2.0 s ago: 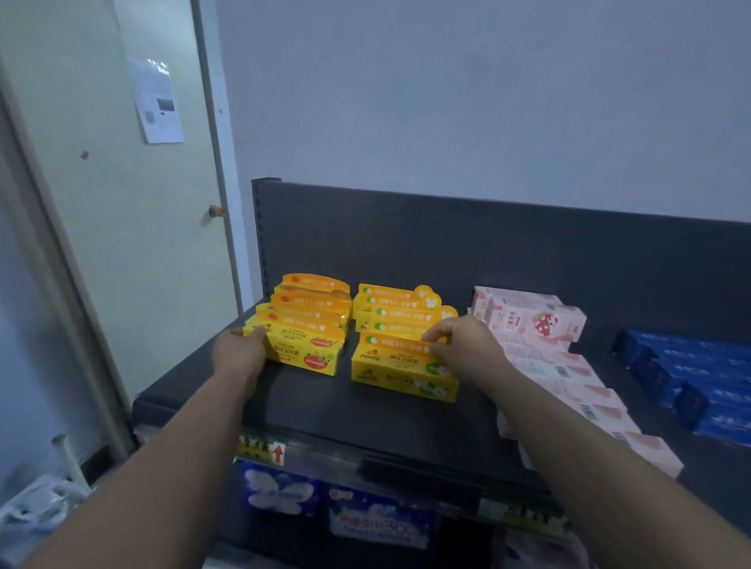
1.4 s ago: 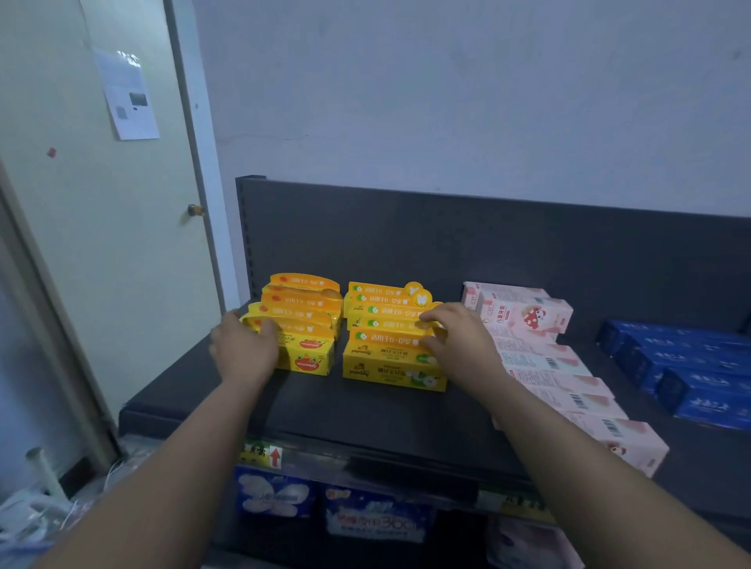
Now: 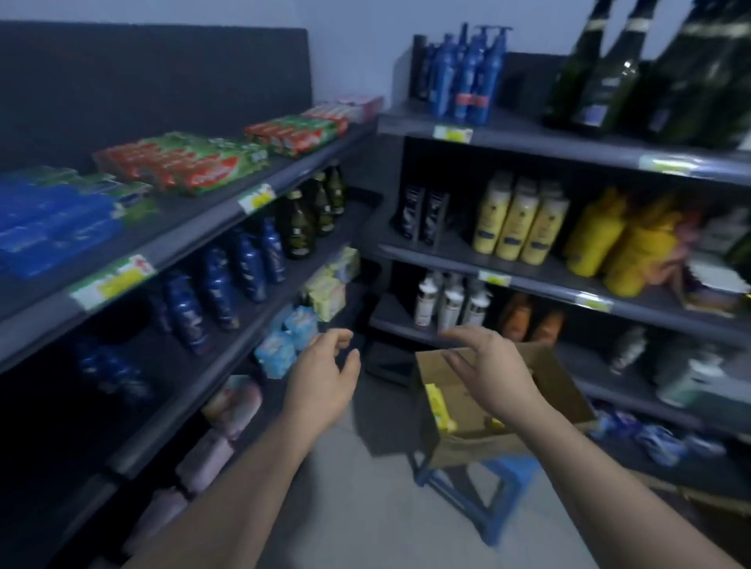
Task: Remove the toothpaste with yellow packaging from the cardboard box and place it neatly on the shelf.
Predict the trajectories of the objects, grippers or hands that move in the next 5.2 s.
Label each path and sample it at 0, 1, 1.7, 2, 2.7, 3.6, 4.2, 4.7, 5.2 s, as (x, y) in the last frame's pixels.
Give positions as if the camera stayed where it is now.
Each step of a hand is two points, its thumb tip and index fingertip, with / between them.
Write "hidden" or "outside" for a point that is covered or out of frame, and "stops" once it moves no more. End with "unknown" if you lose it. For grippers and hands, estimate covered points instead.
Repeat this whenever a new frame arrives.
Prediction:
yellow toothpaste box with green apple: (438, 405) (438, 405) (438, 408) (451, 406) (477, 381) (491, 389) (496, 390) (507, 371) (516, 285)
yellow toothpaste box with strawberry: hidden (435, 424) (435, 424) (435, 424) (435, 424) (432, 427) (447, 428) (468, 400) (475, 319)
left hand: (353, 351)/(352, 336) (444, 366)/(447, 365) (442, 392)/(427, 392) (447, 390)/(432, 383) (449, 377)/(448, 382) (431, 418)/(435, 405) (458, 428)/(442, 412) (460, 392)/(456, 400) (455, 321)/(454, 328)
right hand: (445, 354)/(437, 334) (513, 366)/(508, 364) (502, 388)/(495, 385) (507, 392)/(500, 389) (494, 385)/(492, 382) (508, 393)/(506, 391) (513, 395)/(511, 393) (523, 376)/(521, 374) (536, 291)/(532, 291)

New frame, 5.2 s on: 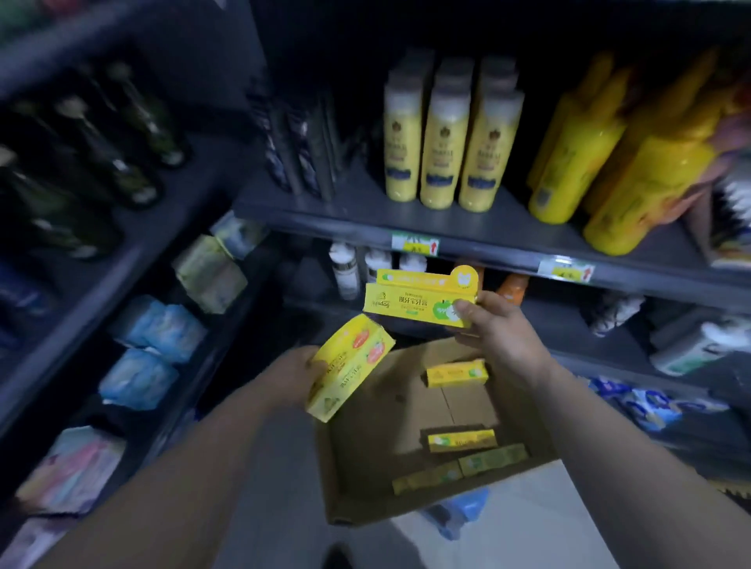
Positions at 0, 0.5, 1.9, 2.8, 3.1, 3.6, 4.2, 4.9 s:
yellow toothpaste box with green apple: (419, 297) (175, 266) hidden hidden hidden hidden hidden hidden
yellow toothpaste box with strawberry: (349, 366) (87, 466) hidden hidden hidden hidden hidden hidden
left hand: (326, 361)/(328, 370) (32, 451)/(64, 441) unknown
right hand: (457, 303)/(451, 300) (266, 244)/(261, 243) unknown

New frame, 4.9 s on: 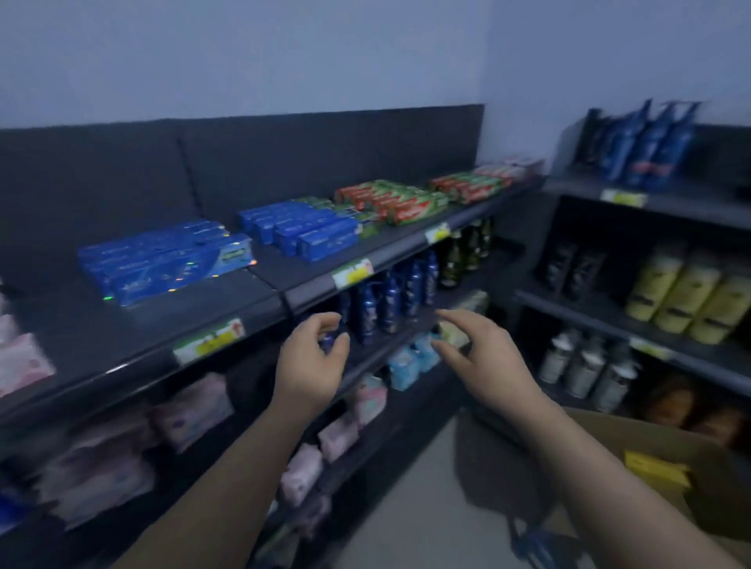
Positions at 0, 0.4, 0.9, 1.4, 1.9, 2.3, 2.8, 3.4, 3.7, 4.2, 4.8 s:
yellow toothpaste box with orange flap: (656, 470) (656, 470) (656, 470) (656, 470) (656, 470) (656, 470) (656, 470) (656, 470) (653, 471) (652, 480) (630, 437)
yellow toothpaste box with orange flap: hidden (659, 519) (659, 519) (659, 519) (659, 519) (665, 519) (659, 519) (656, 512) (668, 511) (669, 514) (665, 491)
left hand: (344, 334)/(338, 317) (560, 371)/(553, 357) (608, 394)/(603, 388) (624, 451)/(621, 442) (633, 507)/(623, 494) (639, 516)/(641, 508) (638, 511)/(635, 510) (622, 471)/(625, 451) (630, 484)/(637, 473) (638, 485)/(624, 471) (619, 441)/(615, 432)
right hand: (433, 341)/(434, 308) (682, 397)/(678, 374) (742, 447)/(740, 437) (731, 481)/(725, 475) (710, 514)/(694, 504) (709, 522)/(689, 507) (702, 518)/(696, 516) (688, 513)/(680, 516) (698, 507)/(693, 516) (683, 510)/(690, 508) (687, 494)/(682, 493)

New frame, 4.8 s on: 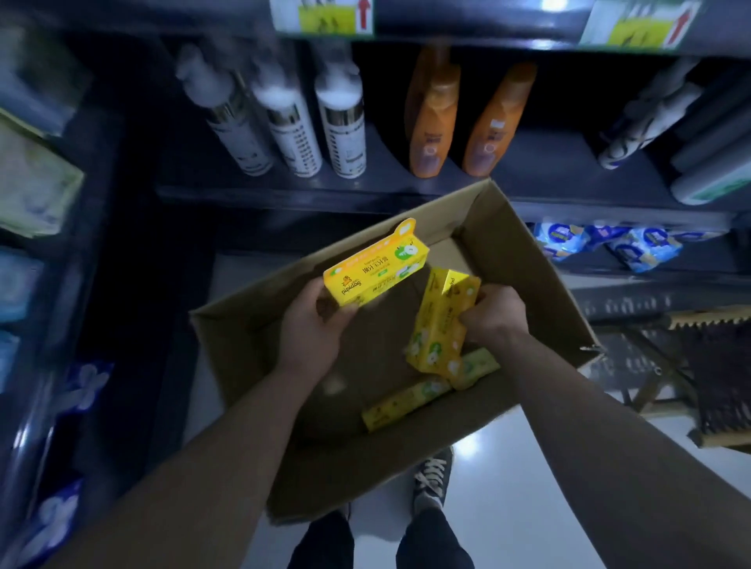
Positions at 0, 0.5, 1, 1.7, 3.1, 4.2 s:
yellow toothpaste box with orange flap: (375, 267) (135, 130) hidden hidden hidden hidden
yellow toothpaste box with orange flap: (442, 323) (417, 178) hidden hidden hidden hidden
left hand: (355, 303)/(347, 282) (59, 243)/(31, 192) unknown
right hand: (470, 312)/(464, 312) (460, 135)/(436, 148) unknown

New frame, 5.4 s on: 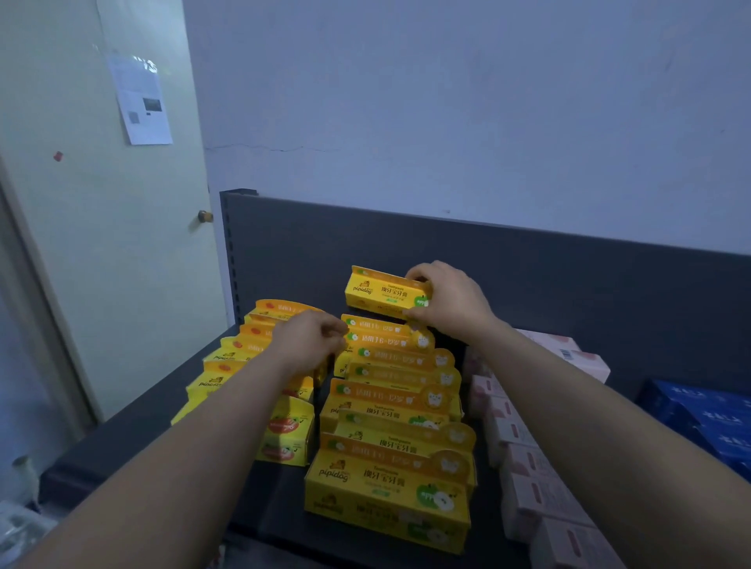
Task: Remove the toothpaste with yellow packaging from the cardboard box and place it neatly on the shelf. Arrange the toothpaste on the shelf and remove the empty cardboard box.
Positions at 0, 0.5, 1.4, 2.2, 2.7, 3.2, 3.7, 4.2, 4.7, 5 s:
yellow toothpaste box with orange flap: (388, 294) (393, 305) (387, 312) (402, 322) stops
left hand: (343, 334)/(347, 326) (336, 324)/(349, 323) (335, 329)/(344, 328) (613, 402)/(612, 380) unknown
right hand: (403, 312)/(404, 281) (413, 320)/(409, 288) (410, 320)/(403, 288) outside/(736, 420) unknown

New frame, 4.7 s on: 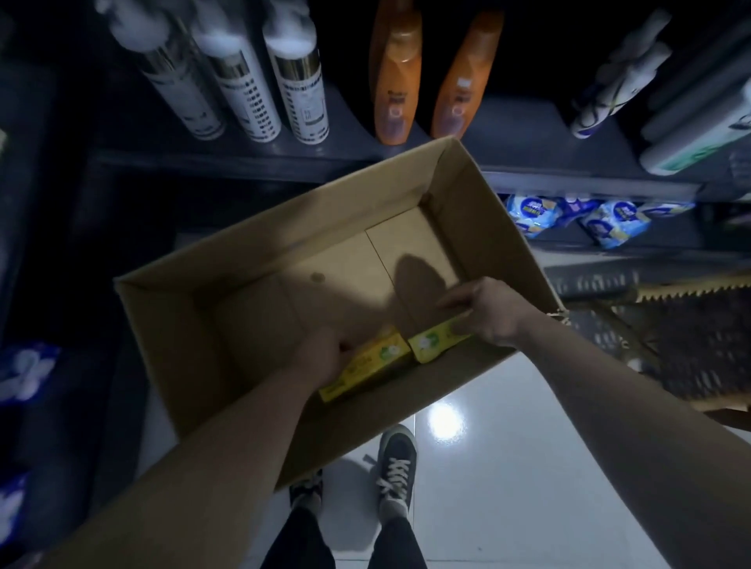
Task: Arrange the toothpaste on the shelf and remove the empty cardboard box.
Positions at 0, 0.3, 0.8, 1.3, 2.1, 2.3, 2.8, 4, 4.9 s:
yellow toothpaste box with orange flap: (365, 365) (343, 353) (334, 342) (295, 326) hidden hidden hidden hidden hidden
pale yellow toothpaste box with green apple: (444, 338) (434, 343) (434, 335) (405, 295) hidden hidden hidden hidden hidden
left hand: (356, 354)/(354, 351) (327, 339)/(329, 338) (313, 327)/(318, 325) (261, 300)/(271, 303) unknown
right hand: (451, 330)/(437, 307) (434, 356)/(422, 331) (417, 341)/(420, 340) (396, 292)/(410, 288) unknown

